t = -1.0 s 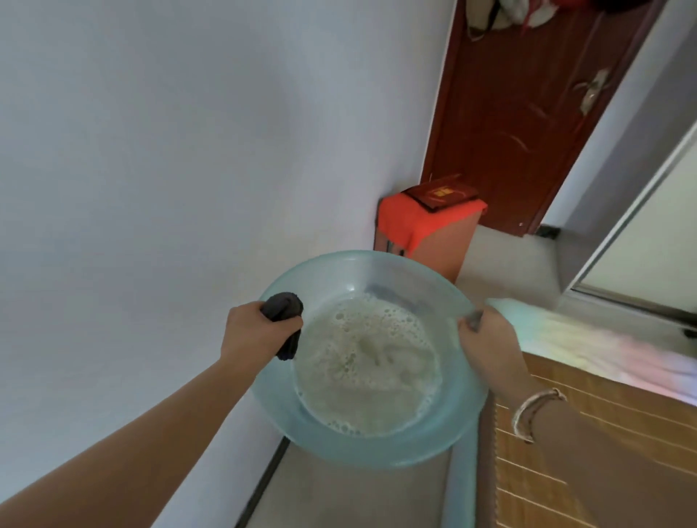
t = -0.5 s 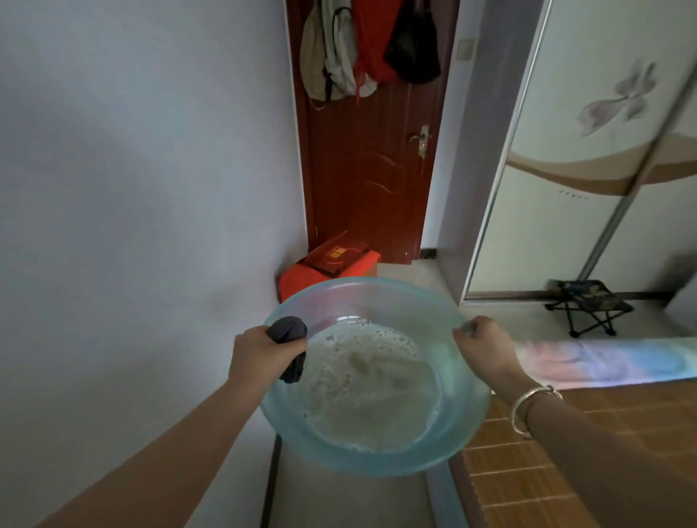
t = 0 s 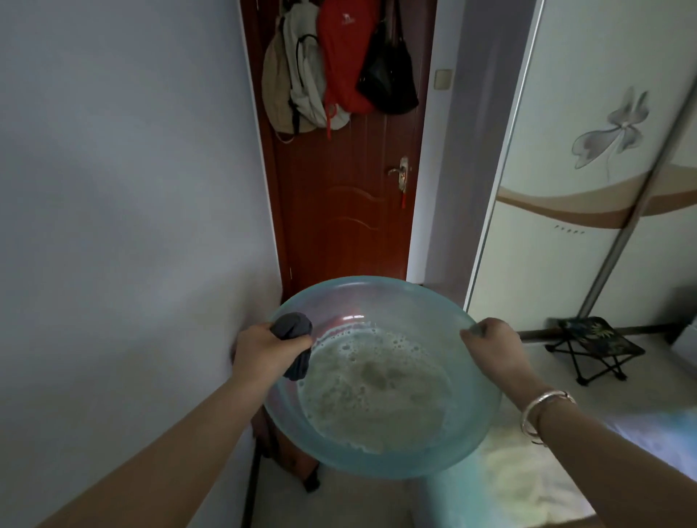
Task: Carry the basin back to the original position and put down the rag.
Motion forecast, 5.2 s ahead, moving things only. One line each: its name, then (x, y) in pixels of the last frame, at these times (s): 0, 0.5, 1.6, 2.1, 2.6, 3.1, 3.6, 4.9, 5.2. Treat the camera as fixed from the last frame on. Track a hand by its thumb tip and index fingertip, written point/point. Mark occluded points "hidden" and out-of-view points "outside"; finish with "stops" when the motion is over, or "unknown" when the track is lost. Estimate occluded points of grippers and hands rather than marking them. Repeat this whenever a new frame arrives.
translucent blue plastic basin: (381, 377) (397, 273) (512, 223) (618, 223) outside outside outside outside outside
dark gray rag: (294, 342) (348, 245) (487, 203) (598, 207) outside outside outside outside outside
left hand: (307, 337)/(299, 343) (355, 245)/(349, 249) (493, 203)/(488, 204) (609, 204)/(600, 208) outside outside outside outside outside
right hand: (466, 330)/(472, 340) (452, 254)/(455, 263) (564, 228)/(562, 232) (681, 235)/(674, 238) outside outside outside outside outside

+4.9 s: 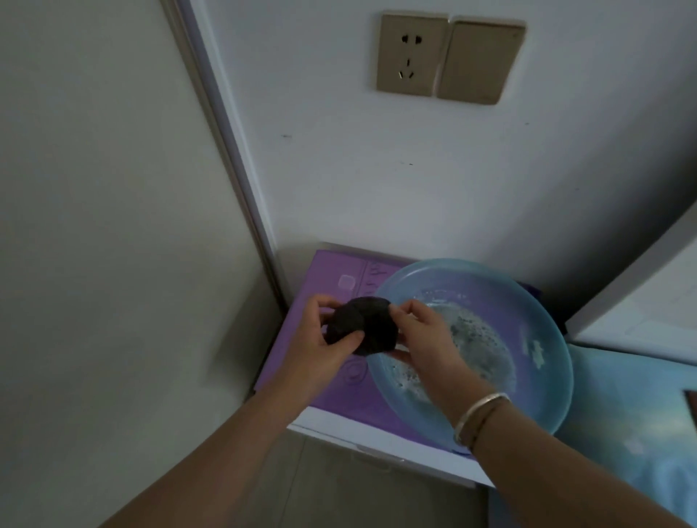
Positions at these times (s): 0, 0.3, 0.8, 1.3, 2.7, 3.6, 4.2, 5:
dark gray rag: (363, 326) (348, 334) (326, 332) (320, 356) (320, 294) (312, 354) (314, 359) (328, 337)
left hand: (358, 333)/(343, 309) (335, 320)/(323, 367) (264, 298)/(279, 290) (271, 341)/(272, 334) (229, 281)/(234, 271) (254, 354)/(249, 346) (259, 342)/(259, 342) (315, 349)/(314, 351)
right hand: (388, 307)/(395, 321) (372, 280)/(367, 285) (377, 282)/(367, 301) (372, 316)/(369, 319) (389, 275)/(392, 280) (369, 348)/(371, 332) (355, 322)/(361, 323) (371, 316)/(356, 321)

